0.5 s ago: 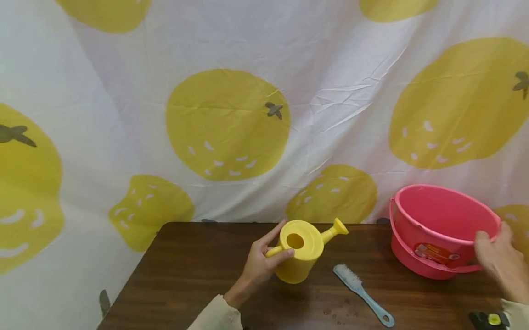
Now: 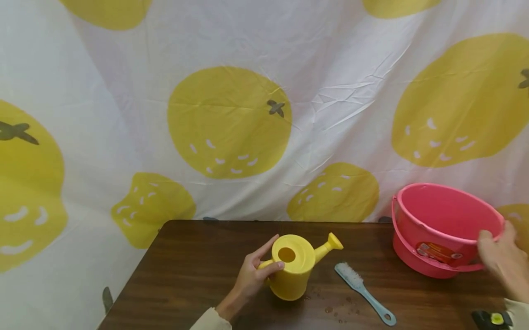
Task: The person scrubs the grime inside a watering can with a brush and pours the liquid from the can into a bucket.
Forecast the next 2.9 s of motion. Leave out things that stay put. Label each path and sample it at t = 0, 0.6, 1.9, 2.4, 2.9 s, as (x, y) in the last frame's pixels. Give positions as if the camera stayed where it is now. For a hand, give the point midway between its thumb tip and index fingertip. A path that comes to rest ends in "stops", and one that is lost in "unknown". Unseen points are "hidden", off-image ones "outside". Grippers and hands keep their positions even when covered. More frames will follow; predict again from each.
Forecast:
yellow watering can: (292, 268) (292, 282) (289, 287) stops
left hand: (283, 244) (283, 258) (278, 263) (277, 262) (266, 247)

